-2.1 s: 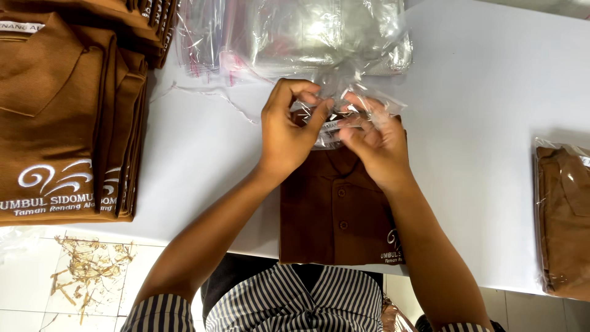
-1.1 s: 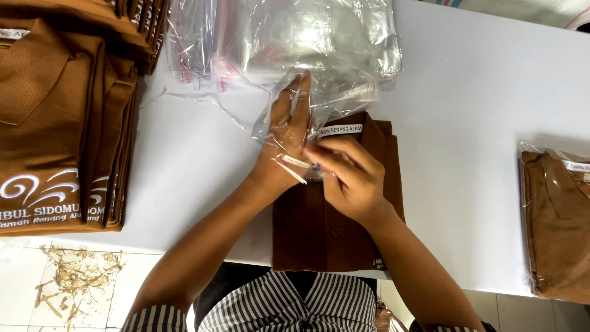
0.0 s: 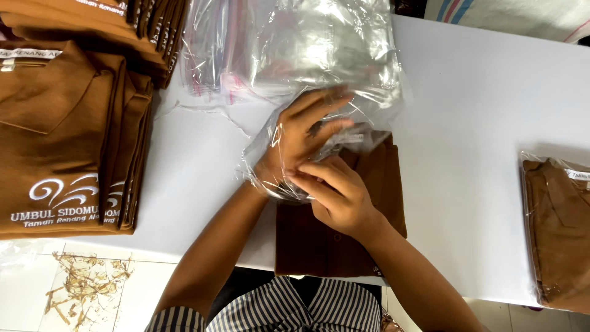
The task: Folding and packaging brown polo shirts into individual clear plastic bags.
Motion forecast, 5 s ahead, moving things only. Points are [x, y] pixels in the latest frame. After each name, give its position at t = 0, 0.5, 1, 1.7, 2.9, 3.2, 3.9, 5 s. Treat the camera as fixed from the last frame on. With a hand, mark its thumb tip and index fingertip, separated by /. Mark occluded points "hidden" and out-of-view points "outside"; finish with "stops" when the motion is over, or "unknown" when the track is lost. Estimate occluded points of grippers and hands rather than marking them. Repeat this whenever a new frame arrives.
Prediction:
clear plastic bag: [323, 129] [309, 116] [305, 119] [314, 129] [302, 158] [323, 160] [332, 146] [323, 137]
left hand: [352, 124]/[352, 96] [313, 76]/[313, 79] [318, 76]/[310, 71] [376, 94]/[353, 105] [371, 108]/[375, 102] [373, 139]/[383, 137] [350, 120]/[351, 89] [297, 219]/[273, 126]
right hand: [316, 173]/[292, 171] [302, 193]/[280, 187] [293, 201]/[276, 201] [268, 223]/[265, 212] [389, 106]/[388, 102] [419, 99]/[420, 101] [445, 94]/[453, 87] [461, 93]/[446, 88]

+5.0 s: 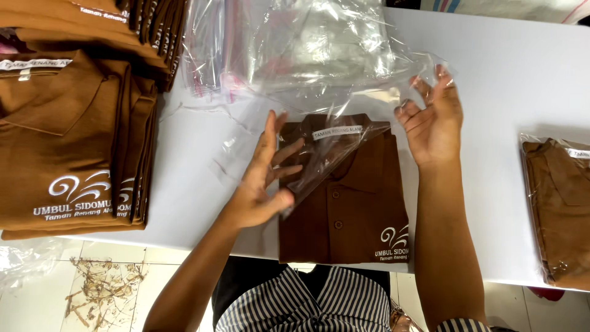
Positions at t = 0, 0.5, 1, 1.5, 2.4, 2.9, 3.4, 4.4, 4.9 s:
clear plastic bag: [318, 124] [310, 136] [265, 156] [217, 147] [234, 169] stops
folded brown polo shirt: [343, 192] [343, 192] [343, 192] [343, 192] [369, 207] [402, 221] [372, 196] [343, 197] [339, 194]
left hand: [296, 202]/[269, 116] [302, 189]/[328, 169] [277, 242]/[284, 172] [291, 199]/[270, 131] [323, 259]/[314, 246] [353, 214]/[346, 204] [314, 186]/[321, 174] [294, 172]/[286, 143] [303, 169]/[290, 135]
right hand: [451, 75]/[437, 72] [404, 82]/[402, 73] [340, 68]/[336, 39] [386, 130]/[404, 118] [405, 202]/[408, 183] [486, 204]/[474, 238] [464, 191]/[415, 176] [365, 211]/[372, 167] [360, 195]/[334, 182]

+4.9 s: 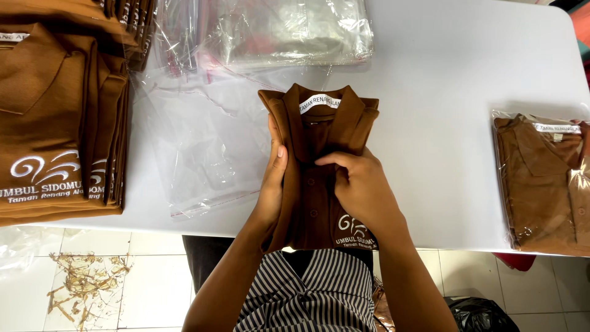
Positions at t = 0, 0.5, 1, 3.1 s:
folded brown polo shirt: [320, 171] [321, 172] [320, 181] [356, 176]
left hand: [283, 145]/[270, 113] [268, 152]/[304, 117] [313, 127]/[302, 121] unknown
right hand: [341, 172]/[316, 160] [281, 175]/[304, 121] [312, 180]/[329, 195] [369, 200]/[368, 179]

